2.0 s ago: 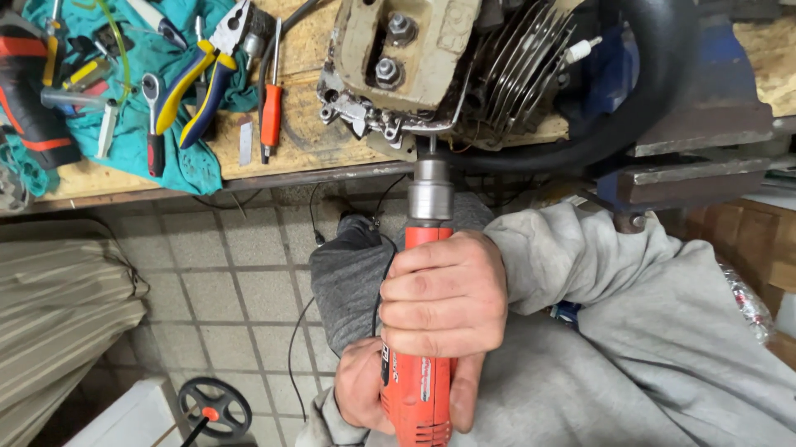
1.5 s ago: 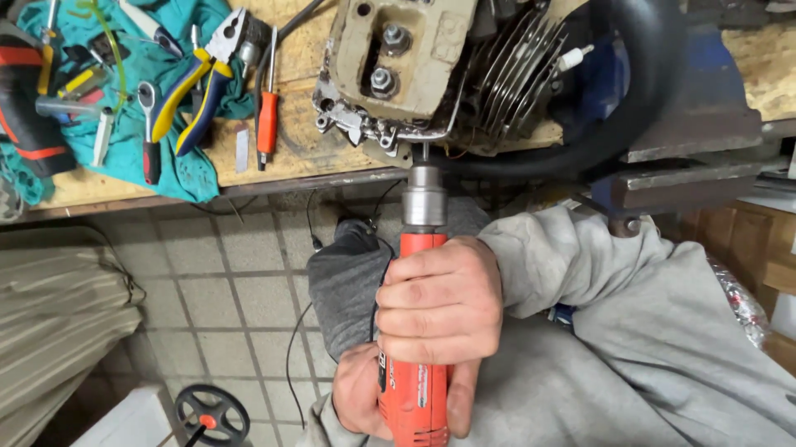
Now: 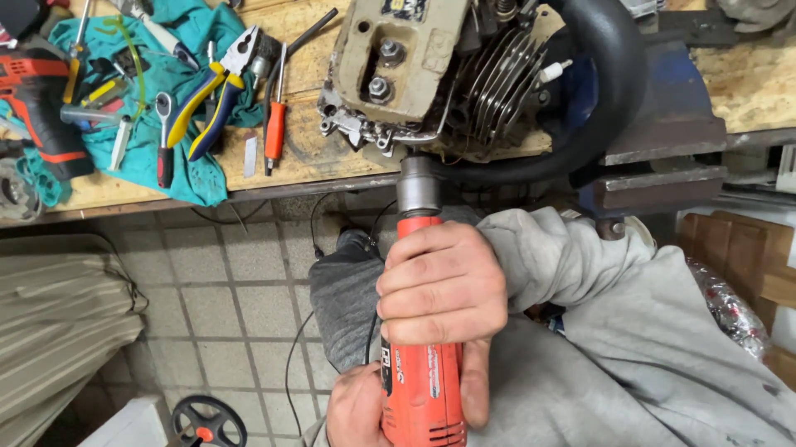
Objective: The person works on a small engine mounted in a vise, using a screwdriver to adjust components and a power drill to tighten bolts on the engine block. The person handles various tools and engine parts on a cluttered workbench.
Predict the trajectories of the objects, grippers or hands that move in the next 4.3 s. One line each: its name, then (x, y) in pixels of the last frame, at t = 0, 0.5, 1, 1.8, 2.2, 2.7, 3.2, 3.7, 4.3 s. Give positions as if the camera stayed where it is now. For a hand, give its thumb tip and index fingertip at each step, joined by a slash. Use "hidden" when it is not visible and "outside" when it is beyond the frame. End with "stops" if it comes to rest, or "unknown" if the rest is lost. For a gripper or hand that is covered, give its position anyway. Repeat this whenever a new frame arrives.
red corded power drill: (420, 329) (384, 334) (347, 336) (333, 341) (331, 338) (329, 332) (332, 335) (332, 338) (336, 343)
right hand: (473, 421)/(383, 330) (406, 438)/(338, 332) outside/(338, 339) (339, 438)/(336, 352) (342, 443)/(349, 362) (345, 432)/(355, 352) (343, 429)/(352, 356) (351, 440)/(360, 359) (354, 434)/(364, 356)

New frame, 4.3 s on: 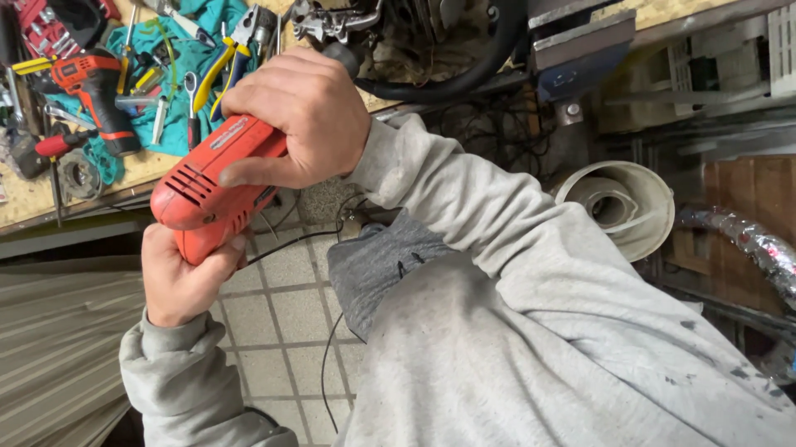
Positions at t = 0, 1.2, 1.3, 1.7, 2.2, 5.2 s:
red corded power drill: (238, 158) (291, 185) (293, 187) (308, 186) (314, 189) (299, 99)
left hand: (232, 246)/(234, 216) (283, 275)/(277, 241) (285, 277)/(279, 240) (297, 280)/(288, 253) (303, 282)/(292, 262) unknown
right hand: (217, 176)/(231, 110) (285, 221)/(269, 142) (290, 225)/(270, 142) (316, 228)/(286, 144) (324, 233)/(291, 151) (326, 77)/(288, 89)

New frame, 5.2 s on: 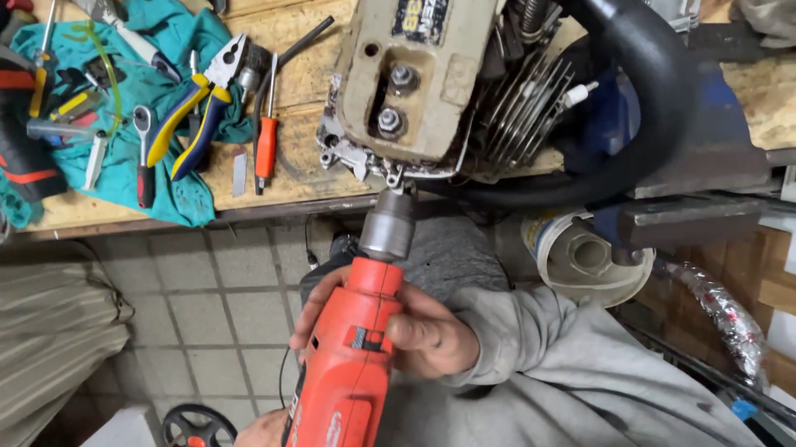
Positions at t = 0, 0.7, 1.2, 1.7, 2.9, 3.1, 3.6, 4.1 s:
red corded power drill: (351, 354) (398, 407) (493, 401) (495, 390) (479, 385) (481, 382) (481, 371) (466, 378)
right hand: (397, 336)/(318, 299) (432, 330)/(348, 334) (520, 297)/(431, 319) (512, 269)/(421, 303) (490, 250)/(412, 275) (494, 244)/(407, 275) (487, 238)/(406, 271) (486, 236)/(406, 265)

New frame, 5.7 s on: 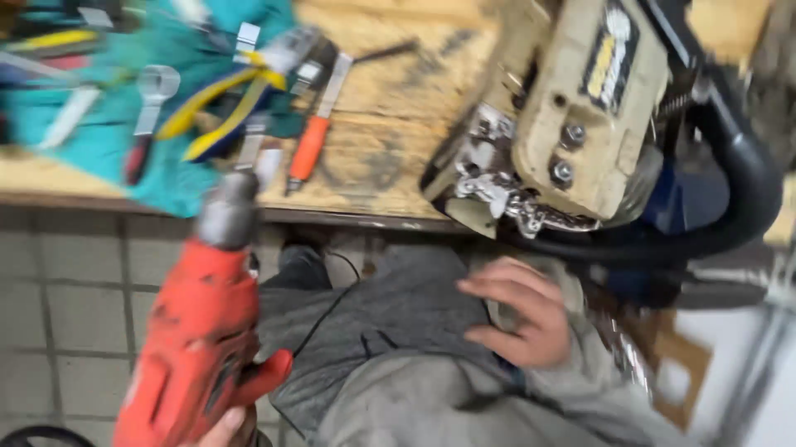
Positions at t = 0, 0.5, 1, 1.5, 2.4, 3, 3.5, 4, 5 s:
red corded power drill: hidden (80, 238) outside (147, 286) outside outside outside outside outside
right hand: (460, 334)/(463, 286) (450, 328)/(447, 309) (276, 282)/(264, 253) (172, 220)/(159, 177) (13, 373)/outside (45, 248)/(17, 211) (81, 216)/(52, 170) (99, 198)/(66, 152) (290, 358)/(280, 329)

